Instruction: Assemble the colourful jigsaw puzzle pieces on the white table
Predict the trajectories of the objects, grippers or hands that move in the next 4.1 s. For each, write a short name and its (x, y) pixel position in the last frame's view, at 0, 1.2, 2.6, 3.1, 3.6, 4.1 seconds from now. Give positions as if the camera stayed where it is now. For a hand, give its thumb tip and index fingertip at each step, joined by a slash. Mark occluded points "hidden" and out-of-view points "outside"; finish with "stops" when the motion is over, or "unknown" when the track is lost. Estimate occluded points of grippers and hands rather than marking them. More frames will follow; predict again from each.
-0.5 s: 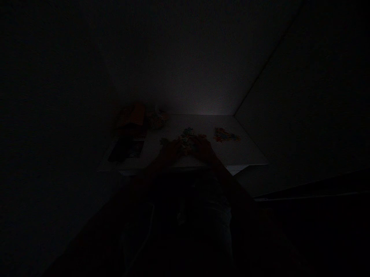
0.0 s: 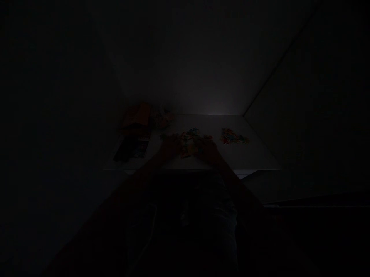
left hand: (180, 145)/(182, 139) (183, 155)/(178, 142) (185, 150)/(187, 139) (184, 154)/(186, 144) (186, 152)/(187, 144) (187, 144)/(190, 139)
right hand: (194, 153)/(190, 140) (196, 150)/(194, 141) (197, 147)/(196, 137) (202, 142)/(198, 139) (197, 147)/(194, 140) (196, 148)/(193, 139)

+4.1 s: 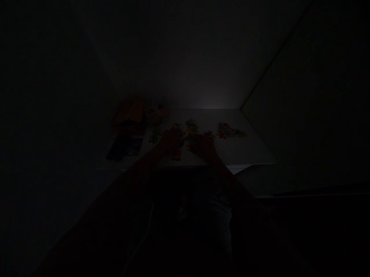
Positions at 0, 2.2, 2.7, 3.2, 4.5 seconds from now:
blue puzzle piece: hidden (192, 123) (195, 124) (201, 120) (201, 120)
left hand: (182, 140)/(186, 135) (161, 142)/(162, 136) (162, 142)/(162, 135) (162, 143)/(161, 135) (173, 153)/(175, 142)
right hand: (192, 145)/(188, 135) (192, 131)/(190, 127) (194, 129)/(201, 121) unknown

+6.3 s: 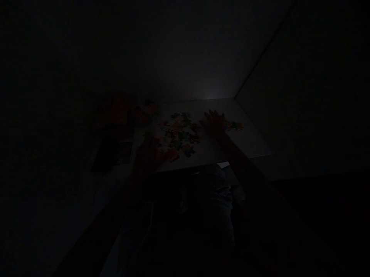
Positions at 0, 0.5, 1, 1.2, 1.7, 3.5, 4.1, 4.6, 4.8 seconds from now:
green and orange puzzle piece: (189, 151) (189, 151) (189, 151) (189, 151) (192, 152) (202, 151) (191, 155) stops
left hand: (167, 152)/(159, 135) (166, 153)/(159, 140) (167, 152)/(161, 141) (167, 153)/(162, 140) (168, 154)/(161, 140) (169, 154)/(161, 141) (167, 153)/(168, 144) (172, 154)/(167, 146) (168, 153)/(165, 145)
right hand: (199, 121)/(203, 114) (214, 122)/(218, 113) (214, 131)/(214, 123) (194, 146)/(193, 138) (191, 154)/(190, 141) (199, 149)/(205, 140) (189, 156)/(194, 149) stops

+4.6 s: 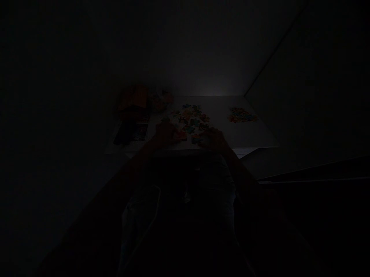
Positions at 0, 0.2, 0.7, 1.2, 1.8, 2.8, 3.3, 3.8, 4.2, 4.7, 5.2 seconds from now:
orange straight-edged puzzle piece: (182, 136) (181, 135) (189, 133) (200, 134) (206, 129) (203, 128) (201, 123) (204, 119) stops
green and orange puzzle piece: (197, 139) (196, 139) (200, 141) (193, 140) (186, 140) (184, 138) stops
left hand: (181, 140)/(177, 133) (177, 138)/(175, 131) (186, 140)/(185, 131) (193, 141)/(192, 129) (184, 143)/(184, 138) (183, 130)/(184, 123) (177, 129)/(181, 123) unknown
right hand: (196, 142)/(200, 138) (196, 142)/(200, 138) (195, 141)/(199, 131) (198, 138)/(202, 132) (201, 135)/(208, 129) (199, 134)/(202, 125) (196, 130)/(199, 120) (200, 125)/(205, 119) (202, 125)/(209, 119) (203, 128)/(209, 119) (203, 128)/(209, 120)

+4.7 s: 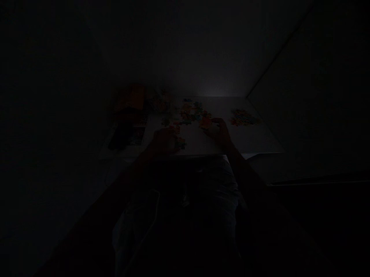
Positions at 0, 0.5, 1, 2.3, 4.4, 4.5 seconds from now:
orange straight-edged puzzle piece: (206, 122) (205, 121) (197, 132) (214, 134) (217, 131) (217, 131)
left hand: (176, 149)/(177, 138) (176, 148)/(175, 138) (172, 148)/(171, 138) (181, 142)/(182, 134) (174, 139)/(165, 125) (175, 139)/(165, 125)
right hand: (203, 131)/(210, 122) (203, 132)/(210, 123) (198, 137)/(202, 129) (216, 139)/(215, 133) unknown

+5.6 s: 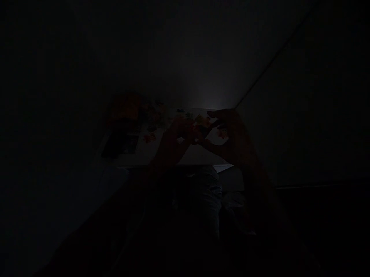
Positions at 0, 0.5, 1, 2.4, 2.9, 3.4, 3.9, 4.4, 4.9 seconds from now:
red and yellow puzzle piece: (201, 125) (208, 141) (202, 126) stops
dark green puzzle piece: hidden hidden hidden (180, 134) (181, 137) (186, 144) (186, 149) (183, 154) (178, 155)
left hand: (201, 133)/(192, 125) (181, 154)/(181, 141) (170, 165)/(172, 146) (173, 167)/(173, 147) (172, 166)/(172, 147) (172, 163)/(170, 145) stops
right hand: (196, 142)/(203, 117) (208, 145)/(210, 136) (200, 125)/(204, 127) (182, 136)/(185, 129) (178, 139)/(180, 130) (188, 149)/(189, 143) (186, 157)/(185, 142) (180, 159)/(182, 150) (174, 158)/(173, 150)

